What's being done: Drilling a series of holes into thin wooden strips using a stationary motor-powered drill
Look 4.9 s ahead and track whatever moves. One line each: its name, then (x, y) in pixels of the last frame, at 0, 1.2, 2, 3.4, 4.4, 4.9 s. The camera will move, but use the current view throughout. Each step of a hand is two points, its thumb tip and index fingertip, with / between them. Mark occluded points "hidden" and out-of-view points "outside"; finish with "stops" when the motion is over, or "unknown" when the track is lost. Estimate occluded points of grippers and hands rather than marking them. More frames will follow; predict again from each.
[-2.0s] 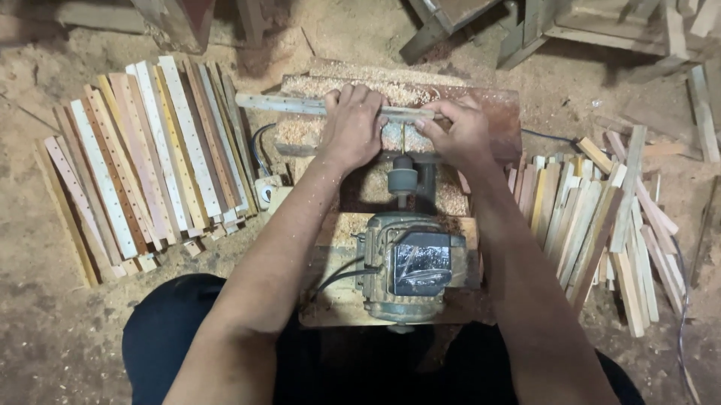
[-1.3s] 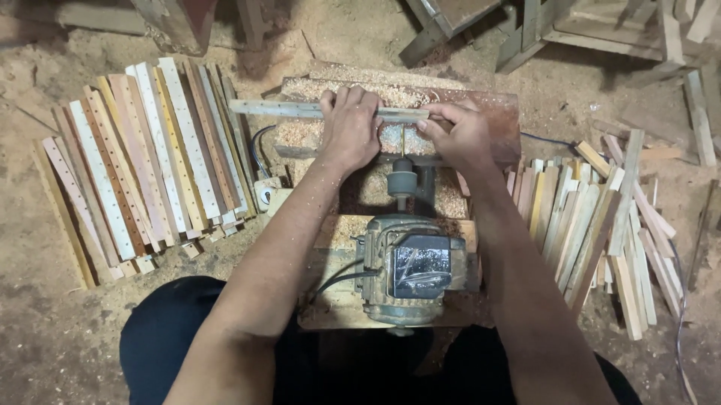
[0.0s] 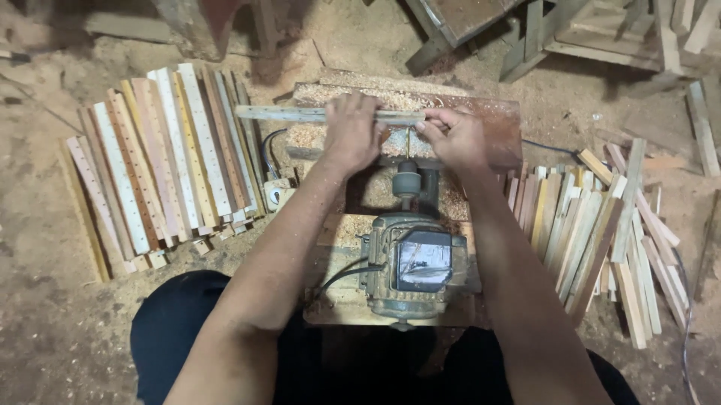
gray wooden strip: (330, 116) (178, 140) (170, 139) (174, 161) stops
yellow wooden strip: hidden hidden hidden hidden (540, 125) (471, 127)
left hand: (383, 125)/(380, 114) (184, 164)/(184, 161) (176, 154)/(174, 156) (534, 230)/(523, 228) (427, 148)/(429, 130) (387, 131)/(387, 118)
right hand: (418, 138)/(421, 124) (195, 186)/(192, 188) (193, 171)/(196, 168) (480, 228)/(482, 223) (505, 133)/(498, 128) (467, 120)/(463, 139)

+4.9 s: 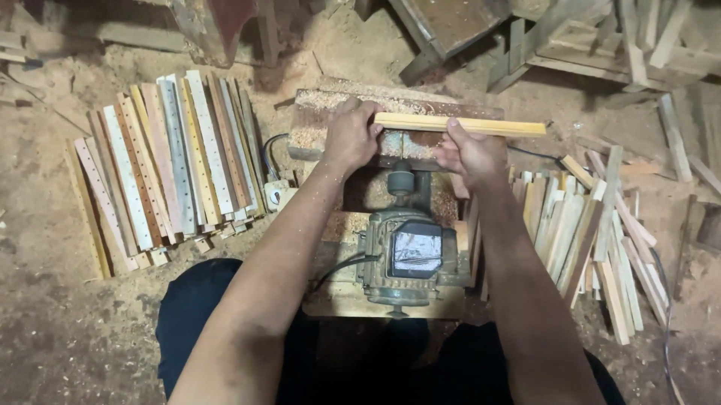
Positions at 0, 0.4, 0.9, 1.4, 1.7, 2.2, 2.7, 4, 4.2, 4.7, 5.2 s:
yellow wooden strip: (456, 125) (459, 126) (474, 131) (474, 132) (474, 131) (464, 132) (463, 132) (448, 134) (439, 124) (433, 128) (428, 124)
left hand: (380, 127)/(380, 116) (381, 130)/(386, 118) (392, 130)/(392, 120) (392, 131)/(393, 126) (393, 132)/(394, 123) (390, 131)/(389, 120) (391, 132)/(386, 124) (385, 135)/(378, 125) (381, 127)/(373, 118) (386, 130)/(381, 122) (379, 126)/(375, 122)
right hand: (452, 118)/(449, 137) (418, 136)/(432, 110) (421, 138)/(438, 120) (422, 140)/(441, 123) (422, 137)/(437, 121) (414, 136)/(429, 121) (411, 139)/(425, 122) (422, 141)/(436, 123) (430, 139)/(448, 116) (428, 138)/(442, 121) (435, 134)/(452, 114)

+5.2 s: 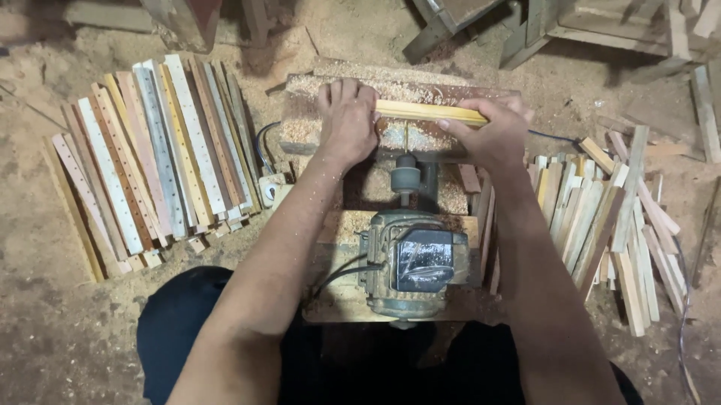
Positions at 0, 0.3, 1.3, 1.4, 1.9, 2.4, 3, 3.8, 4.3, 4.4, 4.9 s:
yellow wooden strip: (434, 113) (426, 111) (410, 113) (410, 112) (407, 113) (395, 109) (390, 115) (375, 109) (367, 107) (362, 105) (359, 108)
right hand: (441, 125)/(462, 102) (432, 129)/(449, 110) (437, 128)/(451, 105) (436, 130)/(450, 108) (442, 128)/(454, 107) (432, 129)/(443, 107) (436, 131)/(446, 114) (430, 126)/(440, 109) (432, 128)/(440, 107) (430, 127)/(437, 109) (429, 128)/(436, 113)

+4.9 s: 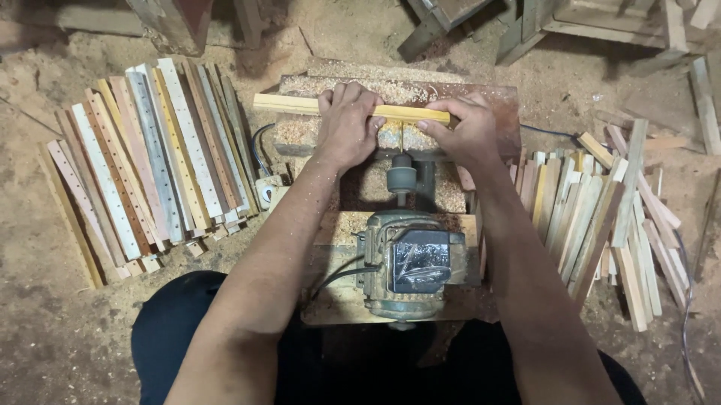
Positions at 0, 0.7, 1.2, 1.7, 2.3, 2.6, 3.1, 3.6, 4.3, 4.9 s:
yellow wooden strip: (353, 109) (336, 106) (335, 111) (320, 106) (319, 111) (323, 108) (463, 113) (480, 118) (481, 120) (470, 119)
left hand: (384, 122)/(378, 112) (385, 121)/(380, 110) (385, 125)/(379, 116) (385, 121)/(380, 110) (385, 126)/(380, 118) (381, 124)/(376, 103) (383, 119)/(387, 109) (392, 122)/(393, 109) (392, 123)/(393, 115) (386, 120)/(381, 113)

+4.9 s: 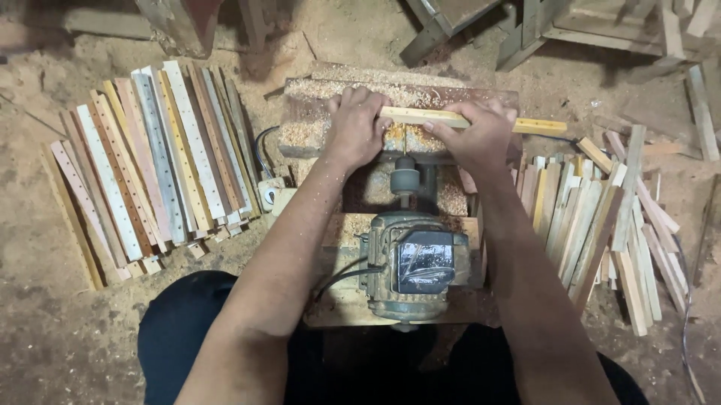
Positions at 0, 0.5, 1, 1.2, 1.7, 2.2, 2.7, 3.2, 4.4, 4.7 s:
yellow wooden strip: (473, 120) (471, 121) (459, 119) (457, 120) (456, 123) (441, 119) (439, 122) (425, 117) (406, 113) (405, 116)

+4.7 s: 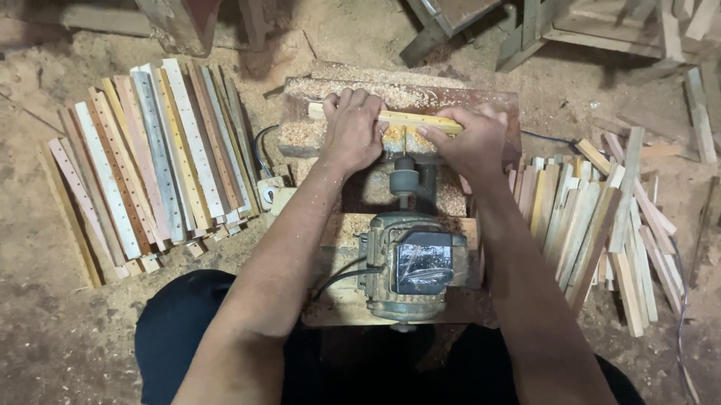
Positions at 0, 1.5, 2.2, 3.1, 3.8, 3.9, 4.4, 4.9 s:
yellow wooden strip: (404, 119) (373, 114) (362, 110) (348, 110) (340, 112) (339, 113) (324, 109) (323, 112)
right hand: (420, 131)/(435, 111) (424, 130)/(432, 118) (423, 129)/(433, 113) (421, 128)/(430, 111) (417, 129)/(423, 118) stops

